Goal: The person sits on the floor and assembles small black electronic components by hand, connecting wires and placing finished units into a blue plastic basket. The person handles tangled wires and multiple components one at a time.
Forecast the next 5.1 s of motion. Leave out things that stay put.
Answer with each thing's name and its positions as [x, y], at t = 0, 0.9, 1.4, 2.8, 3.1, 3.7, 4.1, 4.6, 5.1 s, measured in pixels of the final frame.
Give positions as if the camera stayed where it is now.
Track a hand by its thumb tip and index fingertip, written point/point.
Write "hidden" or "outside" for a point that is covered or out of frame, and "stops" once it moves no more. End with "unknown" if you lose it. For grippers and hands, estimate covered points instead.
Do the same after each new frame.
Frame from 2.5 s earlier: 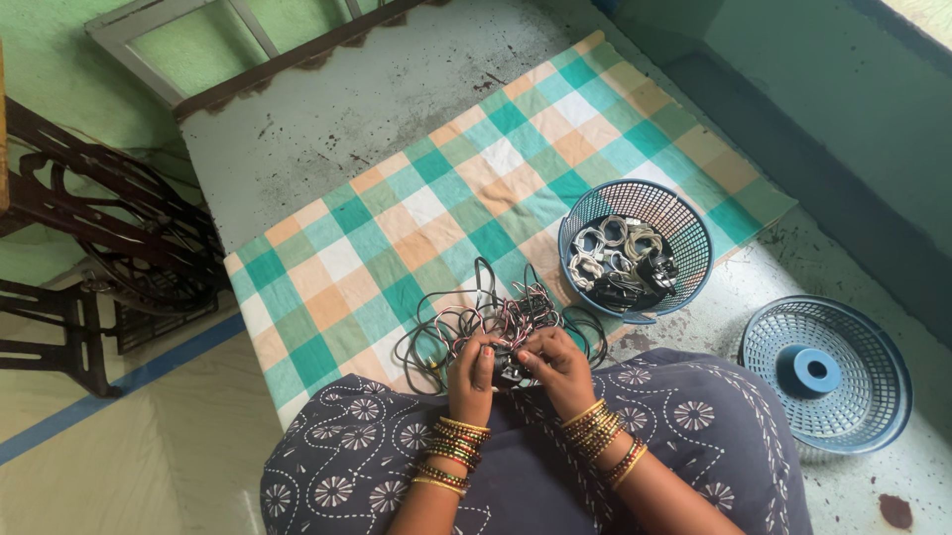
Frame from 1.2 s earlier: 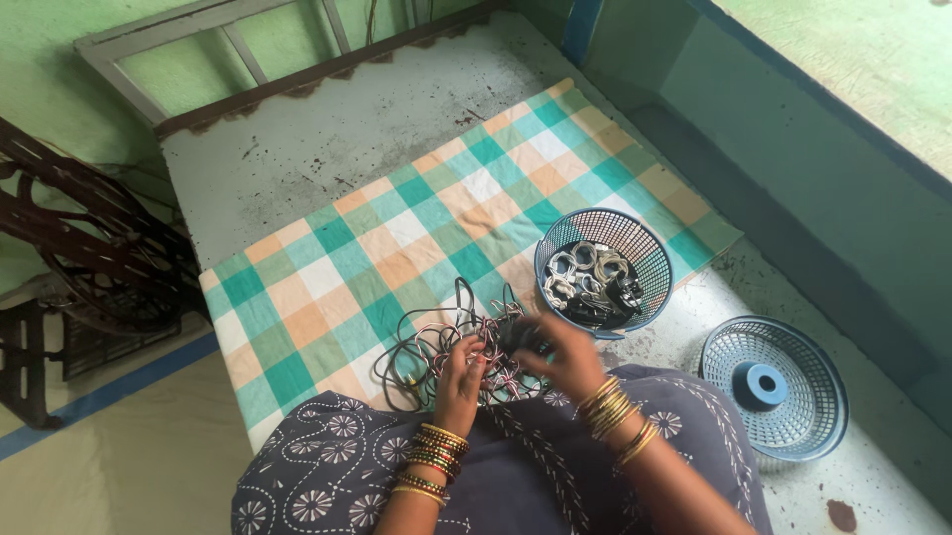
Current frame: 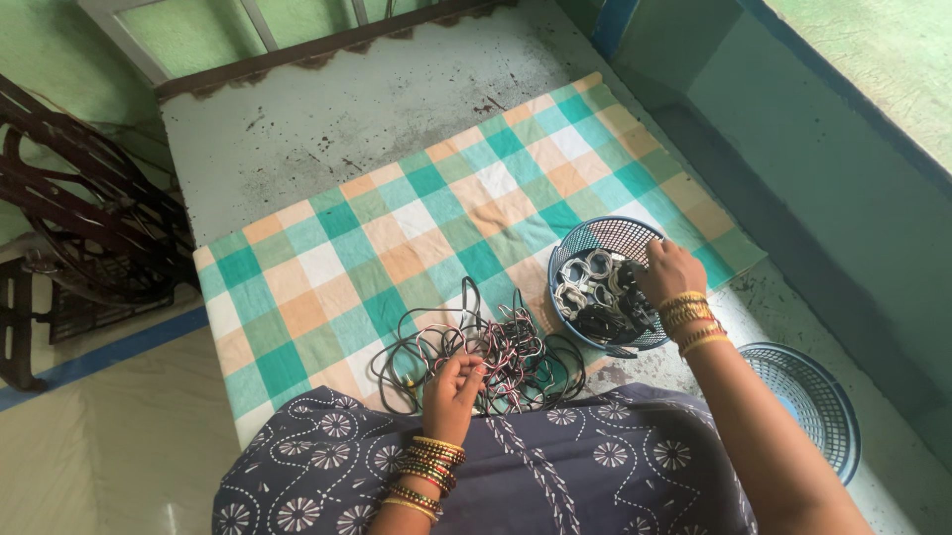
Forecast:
coiled black cable: [634, 279] [633, 281] [630, 276] [624, 282] [623, 281] [627, 281] [628, 282] [623, 278] [639, 301]
right hand: [629, 272]/[653, 260] [624, 327]/[643, 297] [598, 326]/[597, 299] [618, 319]/[635, 286] [615, 325]/[627, 287] [615, 322]/[639, 309] [615, 314]/[640, 316] [617, 291]/[618, 258] [634, 294]/[654, 287]

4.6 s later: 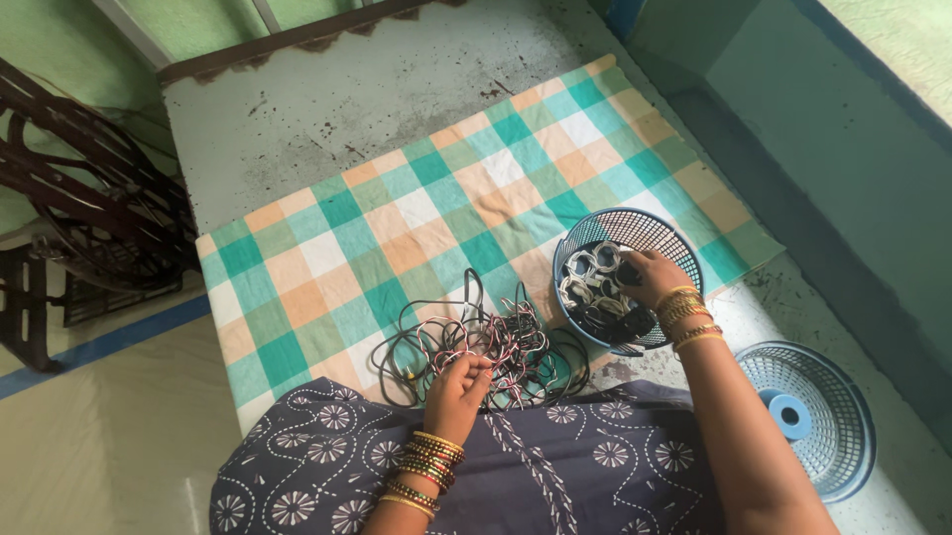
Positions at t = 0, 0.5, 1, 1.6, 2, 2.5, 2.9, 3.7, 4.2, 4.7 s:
coiled black cable: [629, 273] [646, 297] [650, 301] [656, 307] stops
pink, white and black striped cable: [500, 349] [495, 349] [495, 353] [481, 371] [478, 370] [477, 358] [481, 370] [494, 372] [495, 387] [503, 388]
left hand: [490, 372]/[488, 367] [487, 371]/[486, 367] [488, 375]/[486, 370] [430, 354]/[433, 353] [440, 353]/[448, 364] [466, 367]/[462, 366] [466, 372]/[453, 355] [480, 381]/[485, 377] [523, 442]/[516, 441] [472, 368]/[503, 380]
right hand: [623, 287]/[624, 253] [640, 290]/[661, 283] [605, 311]/[608, 296] [526, 367]/[526, 358] [487, 415]/[477, 392] [485, 390]/[487, 372] [505, 383]/[505, 376] [502, 403]/[513, 381] [515, 388]/[506, 366] [509, 477]/[497, 476]

